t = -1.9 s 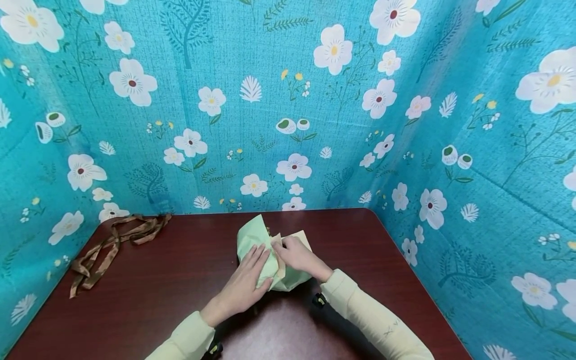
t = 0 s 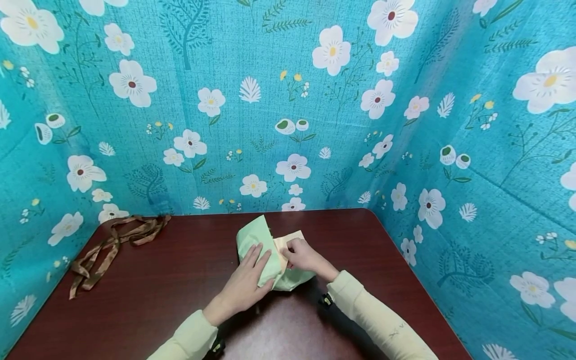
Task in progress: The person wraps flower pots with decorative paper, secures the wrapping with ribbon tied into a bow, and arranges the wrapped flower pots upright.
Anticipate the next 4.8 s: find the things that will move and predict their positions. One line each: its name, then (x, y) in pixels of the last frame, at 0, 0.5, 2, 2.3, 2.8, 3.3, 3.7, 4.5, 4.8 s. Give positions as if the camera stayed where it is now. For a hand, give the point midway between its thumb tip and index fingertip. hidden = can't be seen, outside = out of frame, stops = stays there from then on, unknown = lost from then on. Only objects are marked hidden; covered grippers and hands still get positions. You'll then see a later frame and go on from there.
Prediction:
right hand: (289, 255) (309, 253) (306, 256) (305, 256) (300, 255) (302, 259) (295, 257) (282, 256) (272, 258)

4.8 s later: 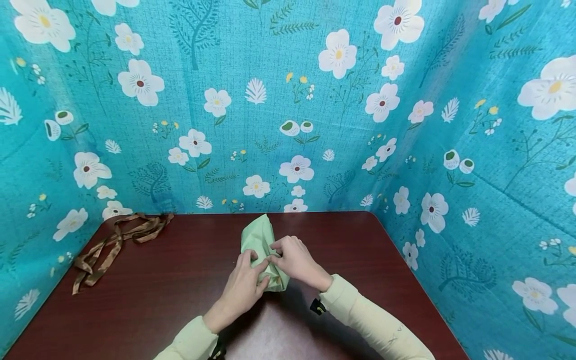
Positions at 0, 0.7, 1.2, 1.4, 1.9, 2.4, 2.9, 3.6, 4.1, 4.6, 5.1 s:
left hand: (275, 269) (268, 273) (264, 275) (264, 275) (260, 276) (257, 273) (259, 272) (257, 269) (258, 270) (260, 274) (262, 270)
right hand: (274, 258) (272, 265) (276, 270) (274, 274) (264, 280) (269, 277) (269, 275) (260, 265) stops

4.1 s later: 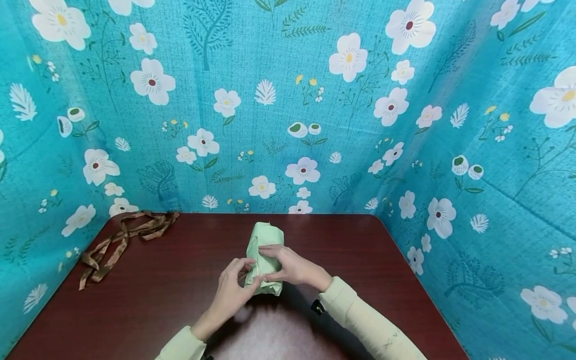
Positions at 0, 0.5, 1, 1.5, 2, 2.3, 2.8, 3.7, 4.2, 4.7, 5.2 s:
flower pot wrapped in green paper: (265, 259) (265, 259) (267, 257) (268, 255) (270, 253) stops
left hand: (264, 271) (266, 275) (268, 271) (270, 269) (273, 266) (275, 267) (276, 268) (276, 266) (274, 266) (271, 268) (238, 241)
right hand: (264, 265) (263, 265) (265, 263) (268, 262) (271, 261) (275, 256) (282, 249) stops

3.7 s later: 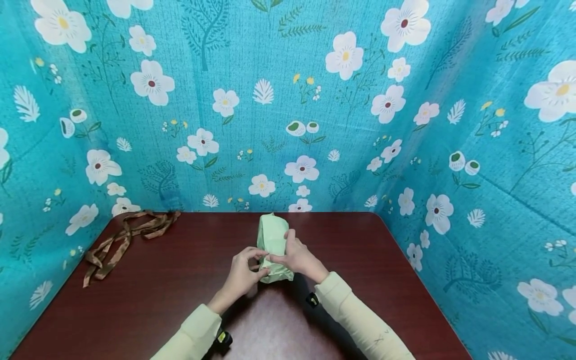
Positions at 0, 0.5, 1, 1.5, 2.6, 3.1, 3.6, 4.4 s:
left hand: (275, 263) (273, 263) (270, 264) (238, 239) (172, 228) (169, 234) (173, 226) (199, 225)

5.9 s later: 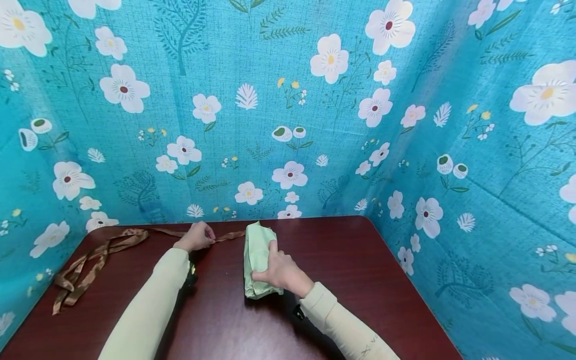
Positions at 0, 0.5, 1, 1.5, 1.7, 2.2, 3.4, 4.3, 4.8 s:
brown satin ribbon: (112, 248) (126, 248) (127, 248) (129, 247) (130, 247) (140, 266) (147, 264) stops
left hand: (218, 242) (246, 229) (219, 238) (228, 234) (225, 233) (248, 222) (258, 256) (268, 266) (270, 267)
right hand: (266, 262) (266, 262) (266, 262) (266, 263) (266, 263) (266, 262) (264, 262) (270, 266) (285, 242)

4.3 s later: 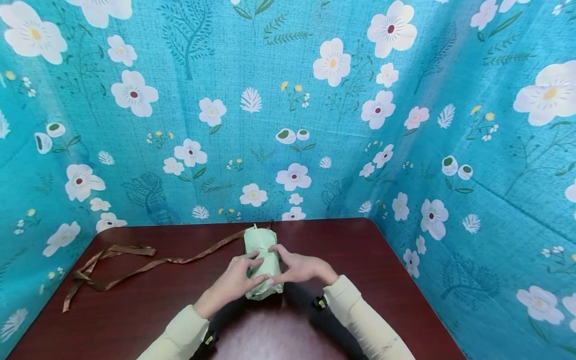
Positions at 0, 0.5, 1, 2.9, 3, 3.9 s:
brown satin ribbon: (154, 263) (154, 263) (154, 262) (179, 254) (181, 254) (199, 250)
right hand: (273, 266) (289, 243) (276, 228) (332, 229) unknown

